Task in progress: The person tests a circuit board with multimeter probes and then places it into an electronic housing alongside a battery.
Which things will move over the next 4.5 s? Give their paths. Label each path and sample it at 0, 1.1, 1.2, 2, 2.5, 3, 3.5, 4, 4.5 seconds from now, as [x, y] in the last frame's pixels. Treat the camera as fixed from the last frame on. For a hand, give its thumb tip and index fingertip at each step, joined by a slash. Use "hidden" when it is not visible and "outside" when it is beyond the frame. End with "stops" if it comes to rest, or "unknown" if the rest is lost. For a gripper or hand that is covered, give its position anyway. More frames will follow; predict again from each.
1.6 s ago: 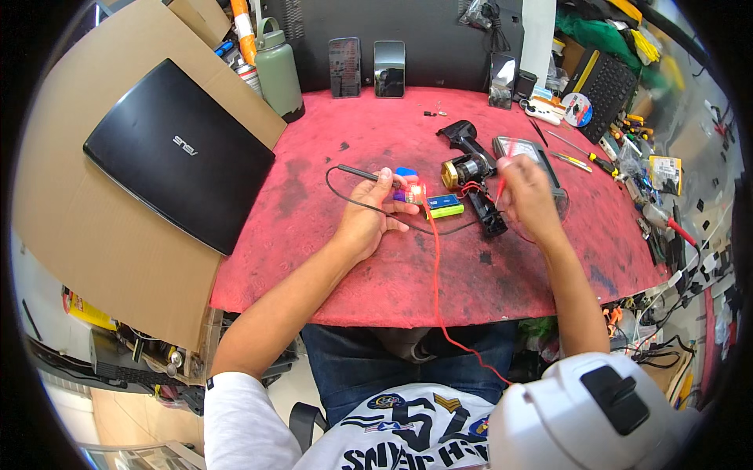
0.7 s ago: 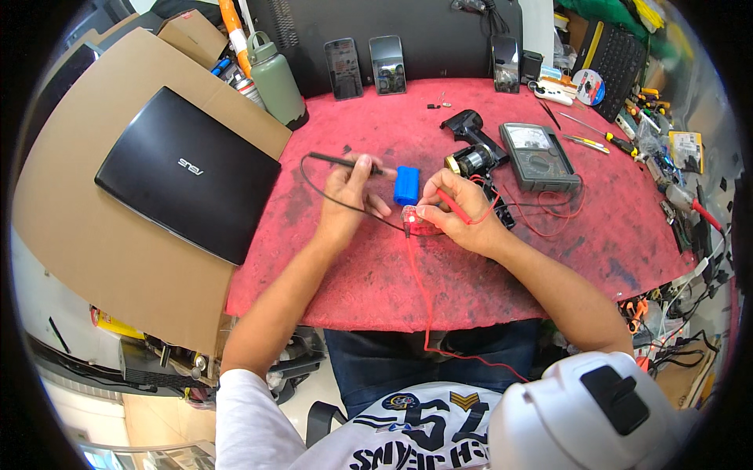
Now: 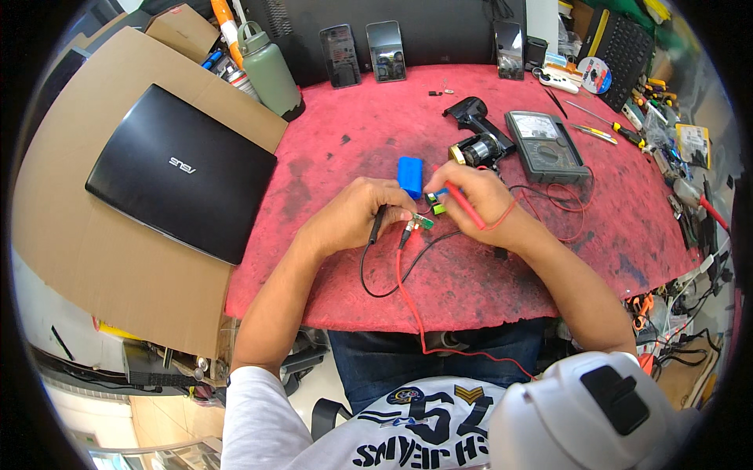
red multimeter probe: [464, 204] [459, 219] [453, 223] [465, 218] [478, 235] [571, 145] [474, 240] [473, 250] [480, 233]
black multimeter probe: [378, 222] [380, 222] [380, 223] [385, 218] [380, 212] [384, 215] [393, 210] [398, 209] [370, 185]
green battery pack with blue label: [437, 202] [441, 206] [437, 208] [438, 208] [452, 201] stops
left hand: [408, 216]/[411, 212] [411, 222]/[408, 222] [411, 223]/[409, 223] [415, 226]/[408, 228] [409, 225]/[407, 226] [410, 226]/[409, 228] [418, 228]/[415, 226] [421, 226]/[415, 227] [395, 182]/[405, 203]
right hand: [444, 198]/[438, 188] [438, 215]/[436, 201] [432, 216]/[430, 205] [441, 209]/[448, 199] [475, 219]/[447, 211] [563, 136]/[564, 134] [445, 232]/[444, 213] [444, 241]/[447, 227] [444, 234]/[440, 227]

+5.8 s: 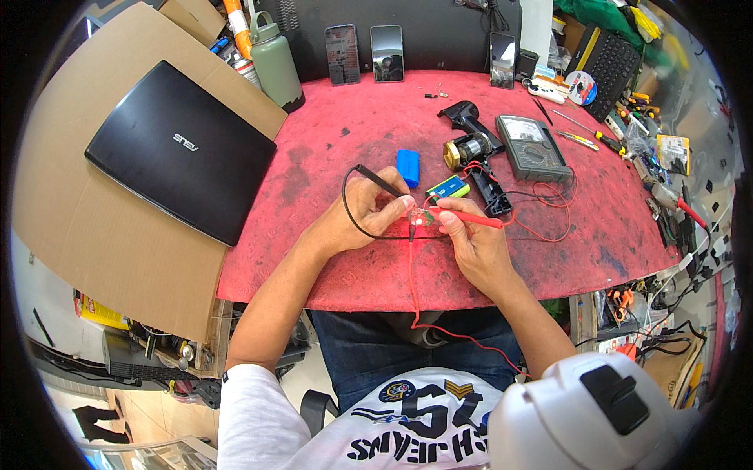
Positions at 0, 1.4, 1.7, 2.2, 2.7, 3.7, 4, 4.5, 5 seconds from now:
red multimeter probe: [471, 219] [459, 218] [466, 218] [460, 217] [470, 216] [412, 128] [538, 133] [566, 217] [564, 237]
black multimeter probe: [381, 183] [376, 186] [386, 187] [383, 189] [389, 182] [403, 171] [522, 185] [546, 242] [542, 249]
red USB charging cable: [416, 315] [416, 315] [416, 315] [416, 315] [416, 315] [416, 315] [435, 312] [446, 309] [448, 307]
left hand: [408, 201]/[404, 200] [402, 203]/[397, 204] [407, 202]/[401, 202] [405, 204]/[399, 204] [411, 200]/[404, 199] [413, 209]/[411, 194] [415, 210]/[424, 203] [419, 214]/[427, 208] [423, 203]/[432, 193]
right hand: [442, 214]/[439, 205] [433, 217]/[430, 210] [436, 217]/[433, 209] [435, 216]/[432, 213] [448, 211]/[442, 205] [387, 164]/[407, 168] [528, 144]/[501, 179] [549, 226]/[530, 239] [568, 247]/[535, 241]

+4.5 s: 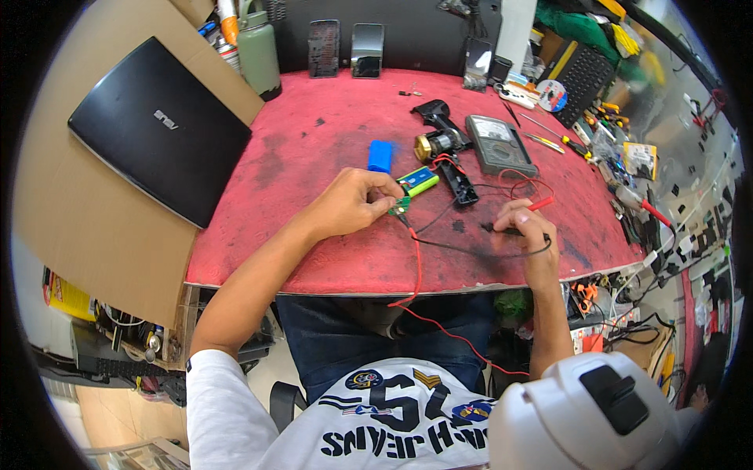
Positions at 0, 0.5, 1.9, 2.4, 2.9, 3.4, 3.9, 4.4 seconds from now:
red multimeter probe: [532, 208] [529, 225] [473, 168] [466, 165] [472, 172] [489, 212] [492, 216] [511, 204]
black multimeter probe: [512, 230] [508, 237] [442, 154] [451, 152] [463, 177] [480, 213] [483, 214] [509, 236]
small green circuit board: [401, 204] [400, 195] [406, 210] [401, 209] [399, 185] [409, 215] [417, 216] [418, 216]
red USB charging cable: [415, 294] [417, 291] [419, 298] [419, 298] [386, 299] [384, 308] [422, 304] [421, 305]
left hand: [389, 203]/[397, 197] [393, 191]/[403, 182] [400, 201]/[395, 188] [412, 224]/[385, 209] [400, 198]/[388, 193] [401, 215]/[397, 214] [409, 217]/[406, 217] [408, 217]/[406, 217]
right hand: [515, 215]/[497, 228] [534, 234]/[501, 230] [445, 173]/[454, 173] [453, 162]/[462, 134] [458, 157]/[454, 149] [515, 167]/[477, 205] [507, 184]/[479, 210] [495, 197]/[488, 194]

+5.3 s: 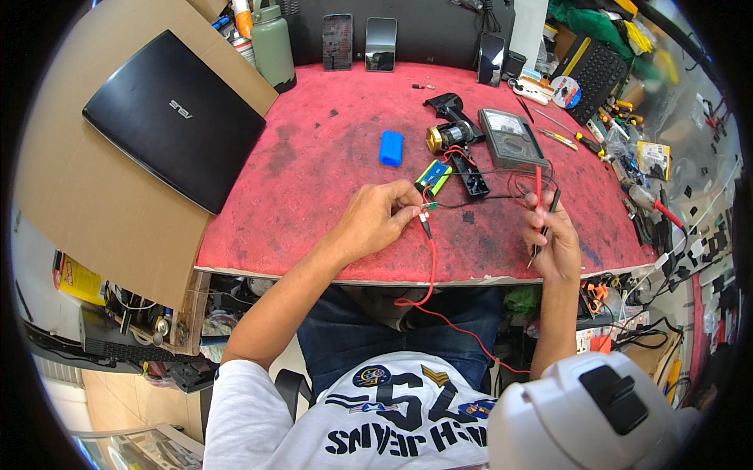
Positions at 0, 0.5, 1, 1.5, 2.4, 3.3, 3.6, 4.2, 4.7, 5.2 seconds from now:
red multimeter probe: [539, 206] [512, 197] [535, 210] [542, 213] [498, 227] [493, 227] [494, 227] [488, 229] stops
black multimeter probe: [546, 223] [514, 209] [509, 232] [530, 230] [480, 252] [474, 250] [476, 251] [469, 252] stops
small green circuit board: [428, 208] [425, 210] [438, 220] stops
red USB charging cable: [428, 296] [422, 297] [436, 296] [434, 296] [447, 294] stops
left hand: [416, 210]/[416, 206] [413, 210]/[420, 202] [430, 220]/[432, 215] [424, 225]/[439, 211] [429, 225]/[444, 207] [428, 225]/[446, 208] [428, 225]/[446, 208] [427, 225]/[443, 208] [424, 229]/[435, 206] [435, 246]/[424, 233]
right hand: [552, 190]/[543, 193] [515, 173]/[497, 223] [531, 199]/[506, 222] [513, 211]/[507, 232] [457, 240]/[466, 233] [452, 238]/[465, 231] [453, 236]/[467, 230] [449, 240]/[459, 233] stops

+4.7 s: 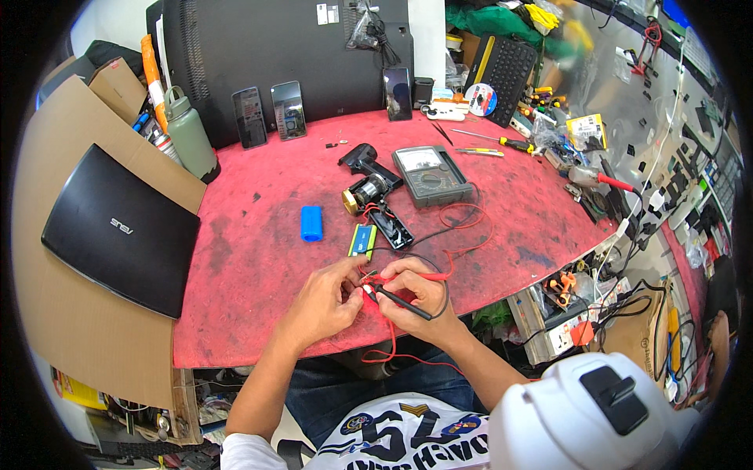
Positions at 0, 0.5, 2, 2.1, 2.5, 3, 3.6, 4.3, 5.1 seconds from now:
red multimeter probe: [414, 277] [418, 275] [421, 270] [420, 270] [422, 263] [434, 255] [439, 246] [452, 271] [420, 290]
black multimeter probe: [404, 303] [407, 302] [413, 296] [413, 296] [420, 291] [423, 284] [436, 259] [453, 256] [416, 265]
red USB charging cable: [392, 354] [389, 350] [384, 355] [384, 355] [375, 360] [369, 359] [346, 367] stops
left hand: [360, 292]/[365, 267] [374, 305]/[360, 296] [381, 299]/[364, 275] [380, 299]/[364, 275] [373, 298]/[364, 274] [372, 298]/[364, 273] [345, 289]/[348, 269] [358, 274]/[361, 263] [363, 280]/[368, 270]
right hand: [382, 300]/[387, 291] [383, 296]/[391, 288] [387, 293]/[394, 285] [387, 293]/[395, 285] [393, 290]/[401, 281] [395, 284]/[404, 278] [431, 246]/[431, 217] [474, 236]/[436, 267] [398, 292]/[403, 284]

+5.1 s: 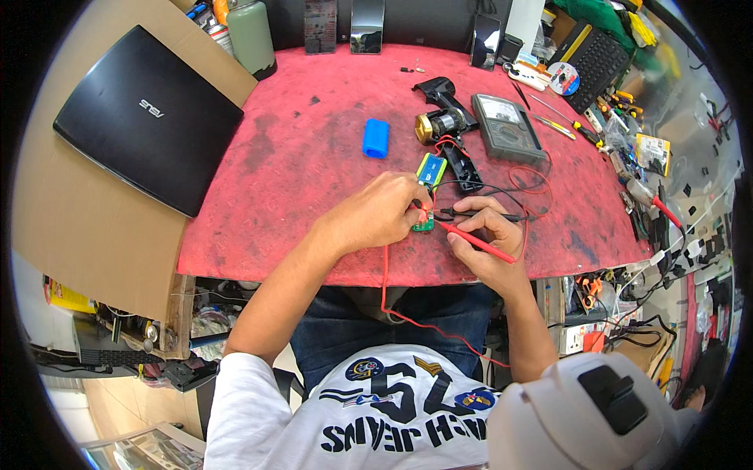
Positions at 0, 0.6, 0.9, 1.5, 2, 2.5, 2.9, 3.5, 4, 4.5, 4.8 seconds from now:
red multimeter probe: [476, 242] [477, 237] [477, 237] [474, 236] [466, 238] stops
left hand: [417, 215]/[424, 206] [419, 215]/[425, 201] [418, 214]/[424, 201] [418, 217]/[424, 205] [415, 222]/[420, 204] [407, 215]/[417, 204] [410, 211]/[415, 205] [410, 208]/[413, 203] [395, 204]/[398, 195] [374, 193]/[373, 178] [376, 195]/[373, 182]

